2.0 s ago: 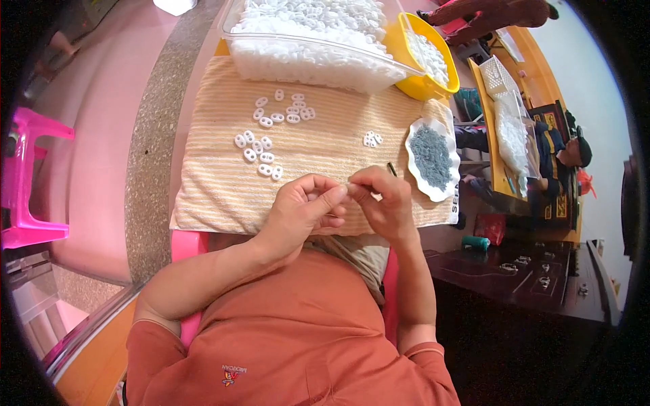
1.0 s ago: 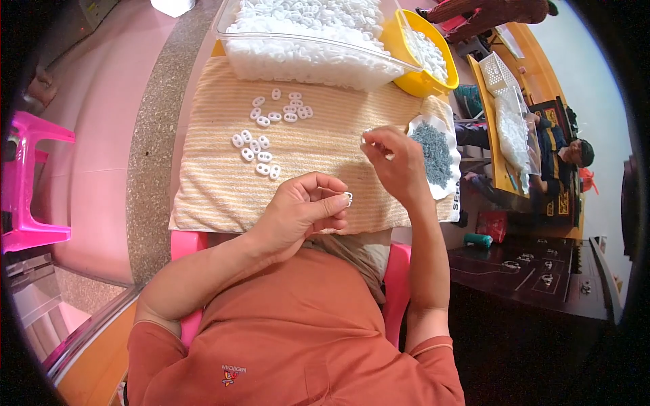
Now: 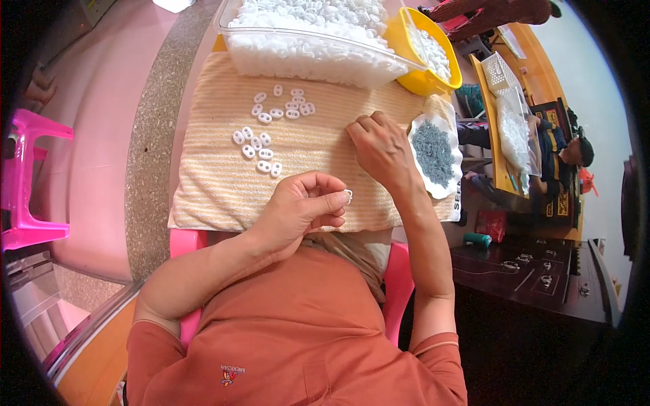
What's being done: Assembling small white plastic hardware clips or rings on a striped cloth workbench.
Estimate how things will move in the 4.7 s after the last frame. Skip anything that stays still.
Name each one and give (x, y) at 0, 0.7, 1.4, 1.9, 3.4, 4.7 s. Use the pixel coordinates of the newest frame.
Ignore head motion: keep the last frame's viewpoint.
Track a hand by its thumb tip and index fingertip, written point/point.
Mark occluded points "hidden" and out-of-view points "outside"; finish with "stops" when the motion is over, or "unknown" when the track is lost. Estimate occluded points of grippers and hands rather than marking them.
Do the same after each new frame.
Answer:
right hand: (361, 139)/(360, 136) (368, 156)/(363, 150) (373, 184)/(364, 175) (357, 190)/(357, 187) (348, 200)/(341, 195) (355, 192)/(346, 187)

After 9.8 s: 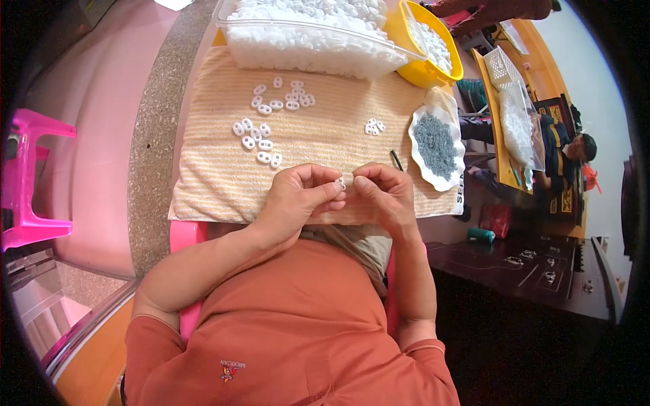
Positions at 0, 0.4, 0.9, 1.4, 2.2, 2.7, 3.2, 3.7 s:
white oval two-hole plastic shell: (291, 96) (291, 96) (291, 96) (292, 96) (293, 133) (310, 136) (326, 138) (353, 156)
right hand: (357, 180)/(355, 177) (368, 157)/(368, 153) (370, 133)/(371, 126) (303, 109)/(302, 100) (301, 138)/(303, 128) (339, 142)/(332, 134) (333, 142)/(328, 134) (353, 166)/(351, 150)

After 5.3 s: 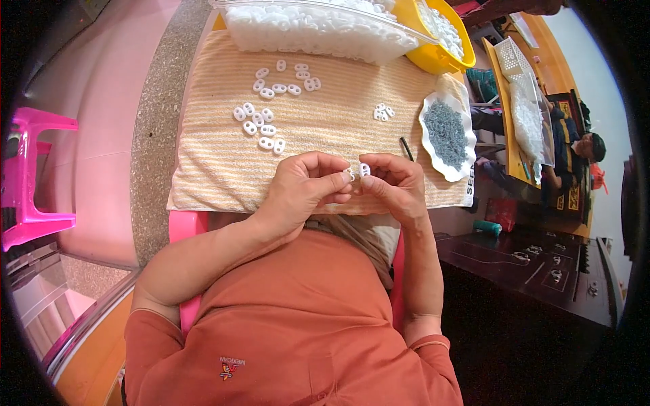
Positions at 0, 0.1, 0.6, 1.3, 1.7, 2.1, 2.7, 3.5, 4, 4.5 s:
white oval two-hole plastic shell: (365, 170) (364, 170) (362, 172) (358, 175) (359, 175) (361, 175) (362, 176) (358, 184) (364, 180) hidden
left hand: (345, 174)/(346, 167) (346, 174)/(346, 168) (346, 175)/(346, 170) (348, 176)/(349, 172) (349, 177)/(349, 173) (350, 177)/(350, 174) (354, 176)/(352, 174) (354, 185)/(348, 186) (352, 179)/(347, 182) (354, 184)/(348, 185)
right hand: (364, 180)/(360, 159) (364, 179)/(359, 159) (361, 182)/(357, 162) (359, 185)/(353, 165) (359, 186)/(354, 166) (361, 185)/(356, 166) (364, 186)/(356, 169) (357, 198)/(353, 178) (361, 191)/(360, 174) (458, 66)/(457, 64)

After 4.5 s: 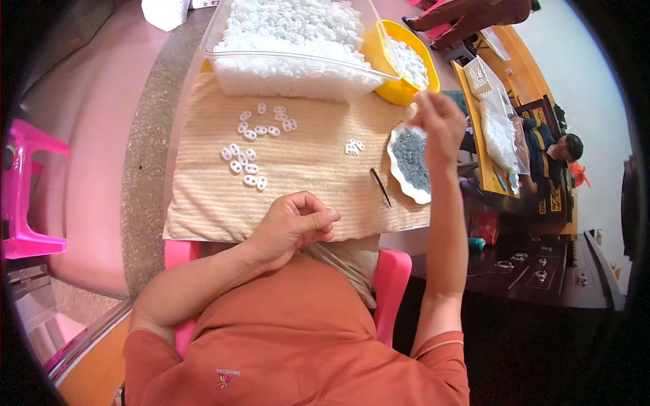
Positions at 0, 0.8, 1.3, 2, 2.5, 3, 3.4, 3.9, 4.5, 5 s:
white oval two-hole plastic shell: (292, 124) (292, 124) (294, 124) (296, 138) stops
small white plastic clip insert: (353, 150) hidden hidden hidden (353, 153) (341, 177) (328, 202) (333, 208) (340, 215) (336, 221)
left hand: (330, 213)/(325, 214) (333, 212)/(326, 213) (333, 214)/(326, 214) (333, 215)/(327, 216) (332, 214)/(327, 214) (330, 214)/(325, 213) (320, 195)/(324, 200) (323, 201)/(324, 208) (330, 216)/(337, 205) (334, 223)/(333, 217)
right hand: (421, 97)/(421, 95) (311, 138)/(312, 128) (297, 132)/(296, 118) (357, 155)/(360, 142) (356, 156)/(357, 152) (362, 158)/(361, 152) (336, 202)/(337, 195) (334, 214)/(334, 206) (347, 211)/(349, 202) (397, 177)/(408, 165)

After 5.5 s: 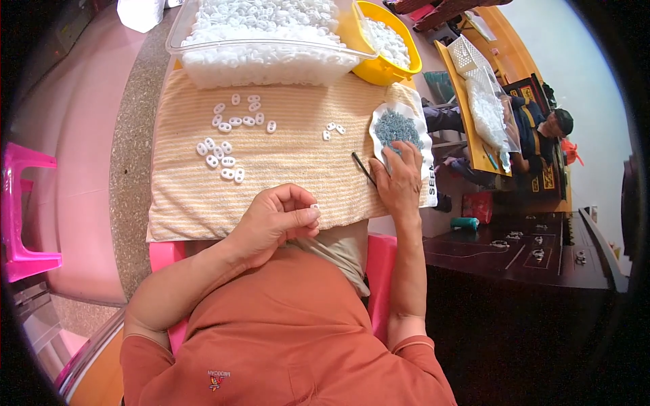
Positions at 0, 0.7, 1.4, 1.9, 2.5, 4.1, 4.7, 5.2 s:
right hand: (378, 161)/(388, 151) (379, 159)/(382, 157) (382, 157)/(387, 158) (385, 157)/(391, 156) (377, 163)/(388, 153) (382, 160)/(386, 158) (327, 203)/(324, 202) (326, 204)/(321, 205)

